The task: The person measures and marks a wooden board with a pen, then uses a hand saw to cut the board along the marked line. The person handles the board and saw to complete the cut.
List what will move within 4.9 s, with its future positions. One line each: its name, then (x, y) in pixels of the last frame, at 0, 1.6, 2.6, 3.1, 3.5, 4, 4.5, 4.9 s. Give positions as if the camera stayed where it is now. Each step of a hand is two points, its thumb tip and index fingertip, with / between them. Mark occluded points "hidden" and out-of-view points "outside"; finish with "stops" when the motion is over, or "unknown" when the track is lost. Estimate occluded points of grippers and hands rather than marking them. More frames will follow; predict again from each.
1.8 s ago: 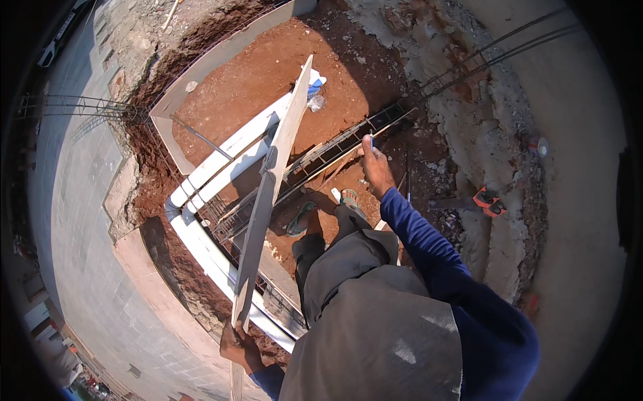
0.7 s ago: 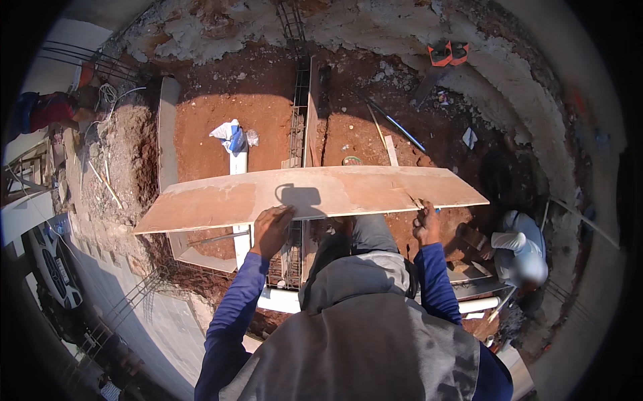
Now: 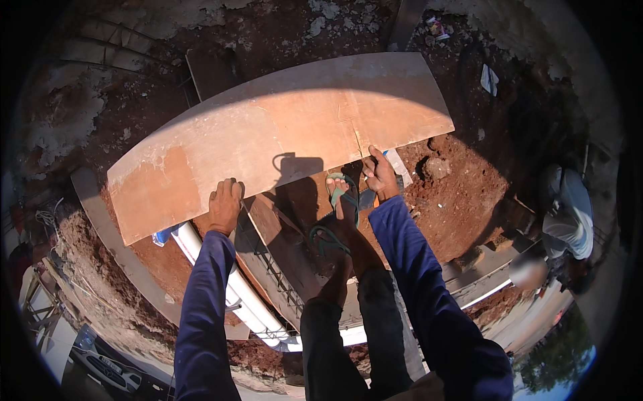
large plywood board: (286, 130) (271, 128) stops
hand saw with yellow and black handle: (387, 188) (387, 188) (398, 237) (421, 192) (316, 136) (312, 134) (309, 137) (302, 122)
left hand: (239, 195)/(240, 183) (319, 319)/(302, 308) (339, 320)/(328, 315) (289, 150)/(286, 147) (279, 73)/(268, 76) stops
right hand: (376, 145)/(375, 150) (510, 399)/(528, 365) (427, 255)/(434, 242) (424, 248)/(435, 241) (324, 169)/(336, 153) (316, 167)/(329, 151) (314, 171)/(328, 156) (306, 157)/(318, 141)

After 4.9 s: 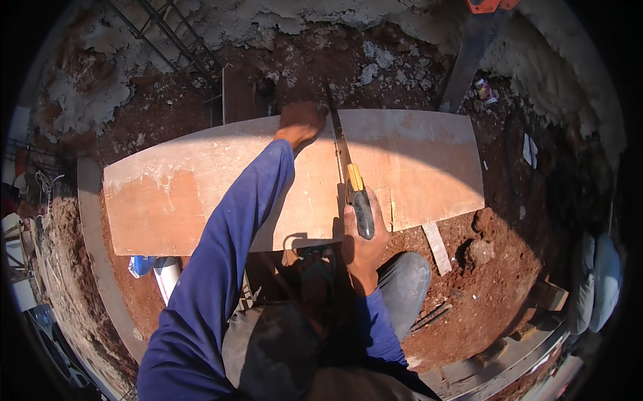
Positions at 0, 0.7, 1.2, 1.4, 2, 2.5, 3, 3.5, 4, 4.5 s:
large plywood board: (297, 180) (313, 182) (312, 186) (318, 178) (310, 179) (326, 170) (316, 174) (315, 179) (309, 172) (316, 162)
hand saw with yellow and black handle: (350, 165) (374, 137) (380, 170) (385, 142) (382, 177) (397, 153) (372, 110) (375, 142) (387, 181) (379, 123)
left hand: (327, 110)/(310, 116) (347, 109)/(333, 116) (347, 110)/(331, 116) (351, 107)/(336, 113) (340, 103)/(331, 108) (346, 98)/(336, 103) (347, 97)/(335, 105) (342, 101)/(329, 107) (334, 93)/(324, 101) (346, 91)/(336, 96)
right hand: (349, 212)/(366, 194) (375, 182)/(391, 166) (379, 207)/(394, 190) (380, 186)/(394, 169) (379, 207)/(396, 189) (384, 192)/(399, 175) (376, 150)/(387, 135) (379, 187)/(394, 170) (383, 210)/(399, 189) (380, 167)/(393, 150)

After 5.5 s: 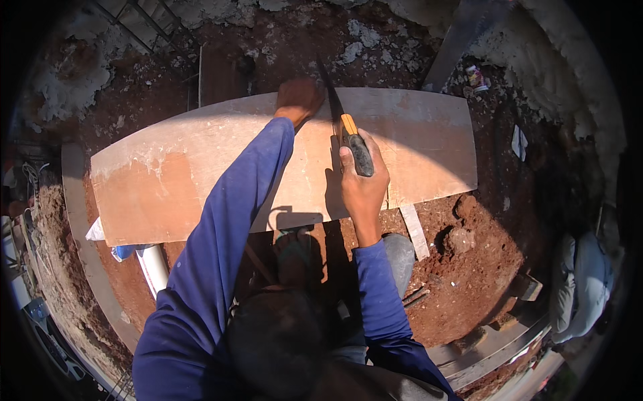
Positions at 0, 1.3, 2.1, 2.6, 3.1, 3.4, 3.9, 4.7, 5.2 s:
large plywood board: (294, 162) (294, 150) (296, 153) (290, 165) (287, 164) (295, 180) (295, 161) (298, 150) (293, 163)
hand saw with yellow and black handle: (343, 116) (347, 116) (350, 132) (343, 145) (349, 192) (341, 161) (356, 196) (345, 147) (379, 174)
left hand: (325, 90)/(309, 96) (321, 79)/(308, 88) (322, 82)/(309, 88) (321, 81)/(307, 86) (314, 86)/(302, 94) (322, 104)/(310, 112) (321, 85)/(306, 92) (317, 76)/(302, 85) (332, 84)/(308, 91)
right hand: (344, 153)/(360, 135) (349, 169)/(365, 150) (349, 185)/(366, 169) (350, 186)/(365, 170) (349, 240)/(366, 223) (344, 198)/(358, 184) (354, 243)/(371, 225) (344, 189)/(363, 171) (384, 229)/(402, 191)

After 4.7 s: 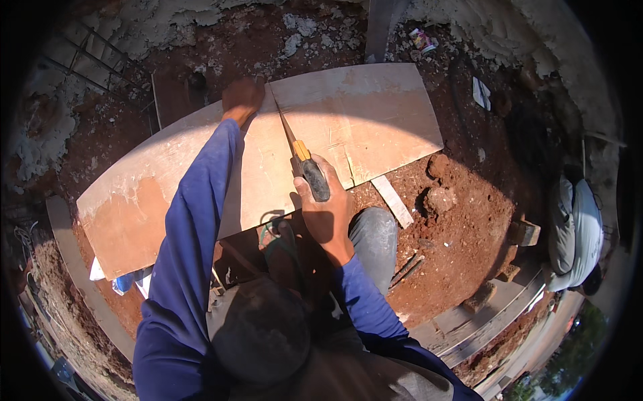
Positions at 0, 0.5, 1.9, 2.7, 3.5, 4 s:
large plywood board: (261, 155) (257, 169) (256, 210) (262, 209) (276, 212) (299, 234)
hand saw with yellow and black handle: (295, 143) (321, 161) (343, 278) (349, 315) (369, 349) (367, 296)
left hand: (265, 82)/(253, 94) (277, 87)/(257, 99) (317, 107)/(265, 114) (306, 103)/(264, 118) (311, 116)/(271, 131) (352, 149)/(314, 155)
right hand: (302, 183)/(318, 162) (338, 212)/(351, 173) (352, 326)/(370, 300) (357, 358)/(376, 335) (371, 371)/(388, 352) (366, 333)/(384, 307)

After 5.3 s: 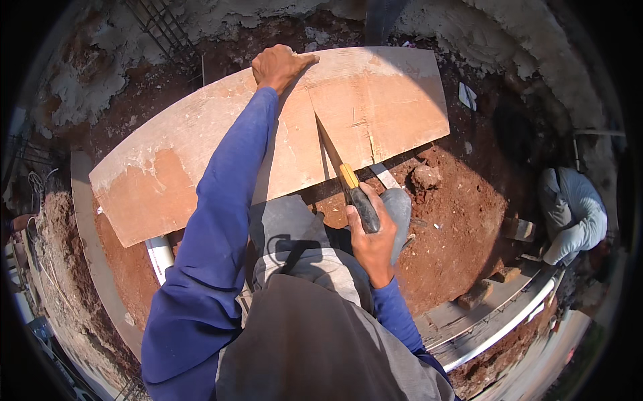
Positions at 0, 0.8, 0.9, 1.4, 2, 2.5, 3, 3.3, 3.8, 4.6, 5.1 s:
large plywood board: (281, 130) (286, 119) (282, 112) (282, 127) (294, 127) (271, 131) (280, 127) (279, 129) (271, 140) (267, 152) (261, 148)
hand saw with yellow and black handle: (342, 166) (369, 225) (339, 150) (346, 176) (348, 183) (337, 160) (367, 228) (345, 167) (372, 229) (363, 211) (355, 189)
left hand: (318, 61)/(289, 66) (317, 46)/(289, 56) (309, 40)/(283, 49) (313, 50)/(287, 59) (317, 55)/(291, 65) (298, 48)/(274, 59) (295, 51)/(275, 63) (299, 46)/(277, 55) (304, 45)/(282, 54) (310, 181)/(317, 185) (313, 169)/(312, 168)
right hand: (351, 213)/(364, 194) (368, 261)/(384, 240) (347, 193)/(360, 172) (355, 222)/(369, 201) (355, 229)/(369, 209) (342, 204)/(353, 184) (375, 280)/(389, 259) (355, 218)/(368, 197) (376, 281)/(392, 261) (376, 252)/(389, 229) (367, 225)/(375, 203)

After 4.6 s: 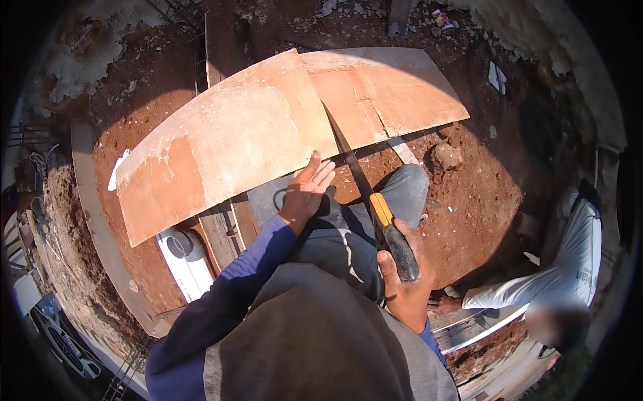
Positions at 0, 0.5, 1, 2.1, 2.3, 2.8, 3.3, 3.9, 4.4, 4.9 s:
large plywood board: (266, 125) (261, 120) (251, 119) (203, 59) (207, 53) (214, 65) (264, 99) hidden hidden hidden
hand saw with yellow and black handle: (371, 194) (364, 170) (371, 189) (449, 116) (458, 124) (458, 124) (458, 124) (458, 124) (458, 124) hidden
narrow wooden strip: (403, 151) (403, 151) (403, 151) (403, 151) (403, 151) (429, 170) (492, 257) (469, 332) (436, 351) (306, 378)
left hand: (314, 158)/(323, 161) (319, 144)/(318, 141) (326, 140)/(323, 137) (238, 56)/(236, 53) (250, 53)/(249, 49) (247, 50)/(258, 52) (377, 102)/(360, 91) (535, 281)/(523, 282) (492, 278)/(488, 263) (452, 274)/(453, 267)
right hand: (382, 252)/(399, 226) (374, 220)/(387, 194) (376, 241)/(391, 219) (431, 130)/(450, 121) (407, 147)/(411, 147) (428, 168)/(432, 165) (468, 272)/(461, 265) (442, 337)/(455, 326) (408, 336)/(419, 337) (292, 382)/(296, 388)

